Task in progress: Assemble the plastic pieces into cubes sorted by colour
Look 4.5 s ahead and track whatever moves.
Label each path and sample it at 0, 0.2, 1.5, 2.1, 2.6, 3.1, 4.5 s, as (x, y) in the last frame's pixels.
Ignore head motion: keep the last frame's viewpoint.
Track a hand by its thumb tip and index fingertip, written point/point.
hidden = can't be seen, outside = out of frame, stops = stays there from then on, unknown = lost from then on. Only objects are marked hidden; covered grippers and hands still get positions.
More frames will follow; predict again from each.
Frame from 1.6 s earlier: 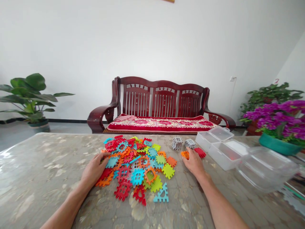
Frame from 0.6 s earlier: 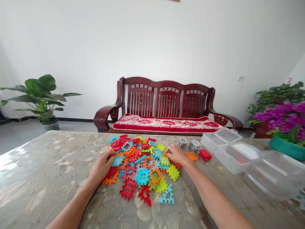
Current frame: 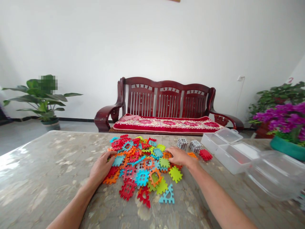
orange cut-out tile: (167, 155) (167, 155) (183, 150) (192, 155) stops
right hand: (171, 160)/(165, 153) (172, 160)/(165, 152) (185, 155)/(180, 143) (193, 156)/(189, 148) (190, 157)/(188, 149) (179, 166)/(175, 160) (168, 166)/(168, 153)

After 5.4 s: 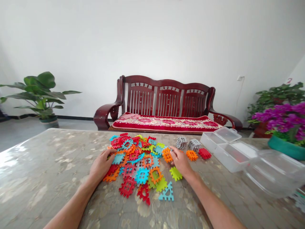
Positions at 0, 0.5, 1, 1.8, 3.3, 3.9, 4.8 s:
orange window tile: (167, 155) (168, 159) (169, 157) (192, 154) (194, 154) hidden hidden
orange arch tile: hidden (170, 147) (170, 147) (170, 147) (171, 147) (190, 153) (191, 153)
light blue triangle tile: (167, 193) (167, 193) (167, 193) (167, 193) (167, 193) (167, 193) (169, 166)
lime green square tile: (162, 184) (162, 184) (162, 184) (162, 184) (162, 184) (162, 184) (163, 167)
right hand: (171, 152)/(167, 147) (170, 157)/(171, 149) (170, 160)/(169, 150) (192, 153)/(196, 146) (172, 148)/(175, 141) (185, 156)/(187, 145) (168, 171)/(162, 155)

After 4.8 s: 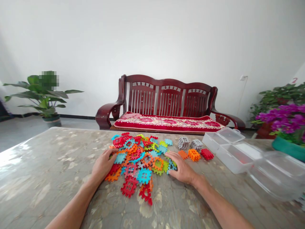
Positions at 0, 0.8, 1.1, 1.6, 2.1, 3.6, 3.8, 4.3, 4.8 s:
orange open frame tile: (159, 164) (171, 153) (192, 150) (194, 152) stops
orange frame tile: hidden hidden hidden hidden hidden (133, 146) (135, 147) (165, 156) (167, 155)
lime green square tile: (178, 174) (178, 174) (178, 174) (178, 174) (176, 161) stops
right hand: (170, 171)/(164, 155) (171, 157)/(172, 149) (191, 153)/(195, 146) (193, 155)/(197, 150) (174, 160)/(171, 154) (134, 147)/(136, 142) (141, 146)/(138, 140) (171, 155)/(164, 150) (168, 159)/(168, 148)

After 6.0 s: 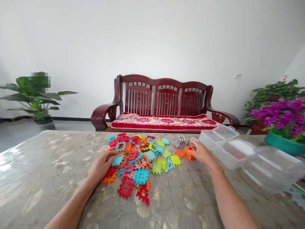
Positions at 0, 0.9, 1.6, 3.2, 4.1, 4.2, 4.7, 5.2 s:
left hand: (114, 156)/(116, 154) (113, 156)/(116, 154) (111, 152)/(113, 151) (123, 139)/(124, 140) (144, 139)/(142, 141) (148, 138)/(147, 140) (162, 145)/(162, 142) (145, 154)/(147, 145)
right hand: (192, 150)/(189, 142) (162, 159)/(160, 152) (162, 157)/(160, 151) stops

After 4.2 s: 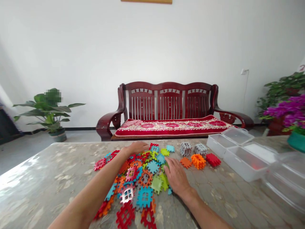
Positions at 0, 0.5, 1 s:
left hand: (151, 147)/(150, 148) (165, 154)/(166, 150) (147, 165)/(149, 155)

